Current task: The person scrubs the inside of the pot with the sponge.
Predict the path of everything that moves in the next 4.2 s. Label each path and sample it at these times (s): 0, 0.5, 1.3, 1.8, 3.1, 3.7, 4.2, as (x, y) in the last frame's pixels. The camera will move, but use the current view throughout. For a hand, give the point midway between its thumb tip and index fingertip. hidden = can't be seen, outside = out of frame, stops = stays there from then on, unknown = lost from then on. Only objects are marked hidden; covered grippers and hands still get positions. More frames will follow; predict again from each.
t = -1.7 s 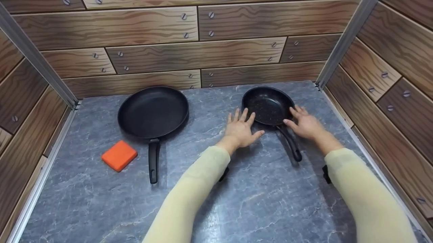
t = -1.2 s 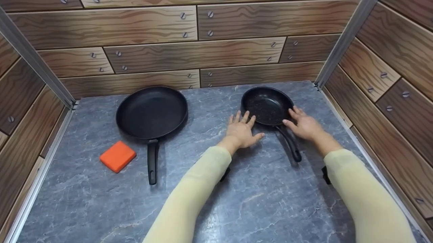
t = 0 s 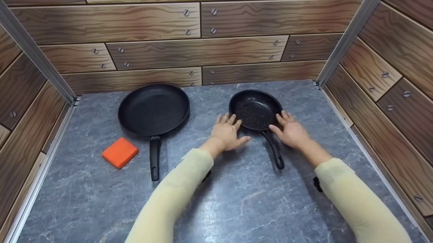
small black speckled frying pan: (256, 110) (248, 115) (236, 124) (229, 128) (218, 137) stops
left hand: (250, 132) (242, 138) (229, 148) (222, 153) (209, 163) (210, 163) (201, 151)

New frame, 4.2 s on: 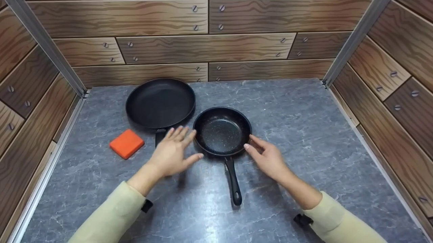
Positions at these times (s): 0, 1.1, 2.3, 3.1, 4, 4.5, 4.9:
orange sponge: (127, 144) (127, 144) (128, 143) (119, 134) (184, 114) (210, 130) (210, 140)
left hand: (205, 145) (140, 128) (139, 144) (128, 136) (192, 121) (217, 136) (216, 146)
right hand: (253, 143) (238, 164) stops

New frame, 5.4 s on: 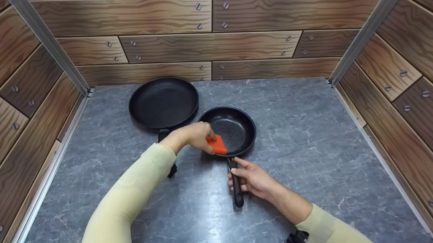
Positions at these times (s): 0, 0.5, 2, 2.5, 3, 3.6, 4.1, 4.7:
orange sponge: (216, 144) (219, 147) (238, 147) (242, 143) (245, 137) (245, 132) (245, 130) (246, 125)
left hand: (221, 150) (225, 152) (245, 151) (249, 147) (252, 141) (253, 135) (252, 134) (253, 129)

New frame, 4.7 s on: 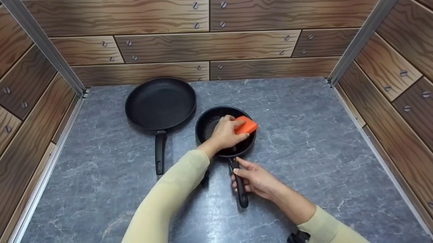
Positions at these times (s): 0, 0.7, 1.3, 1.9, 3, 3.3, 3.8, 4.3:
orange sponge: (244, 126) (239, 125) (238, 122) (234, 118) (221, 115) (221, 115) (219, 116) (215, 119)
left hand: (252, 130) (248, 133) (246, 131) (241, 126) (228, 123) (227, 123) (224, 125) (219, 127)

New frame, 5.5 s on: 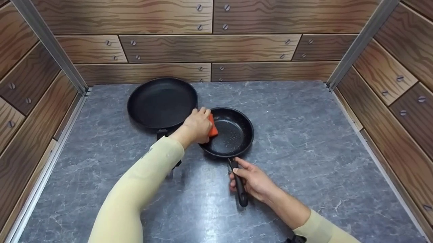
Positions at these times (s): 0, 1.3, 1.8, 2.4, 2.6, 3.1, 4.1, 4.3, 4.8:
orange sponge: (211, 126) (209, 135) (209, 140) (210, 143) (211, 144) (215, 147) (227, 150) (231, 150) (237, 148)
left hand: (212, 135) (212, 145) (213, 148) (214, 149) (215, 149) (218, 152) (230, 154) (234, 154) (240, 152)

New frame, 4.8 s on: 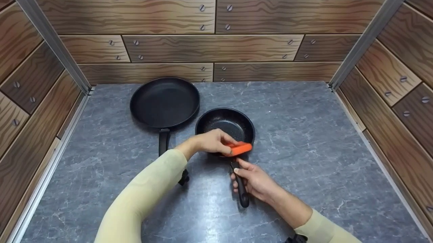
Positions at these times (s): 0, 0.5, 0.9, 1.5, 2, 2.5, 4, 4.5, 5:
orange sponge: (239, 148) (243, 141) (243, 136) (242, 133) (239, 131) (235, 128) (221, 129) (220, 134) (220, 139)
left hand: (241, 152) (248, 147) (249, 143) (248, 142) (245, 140) (242, 138) (226, 136) (225, 140) (226, 147)

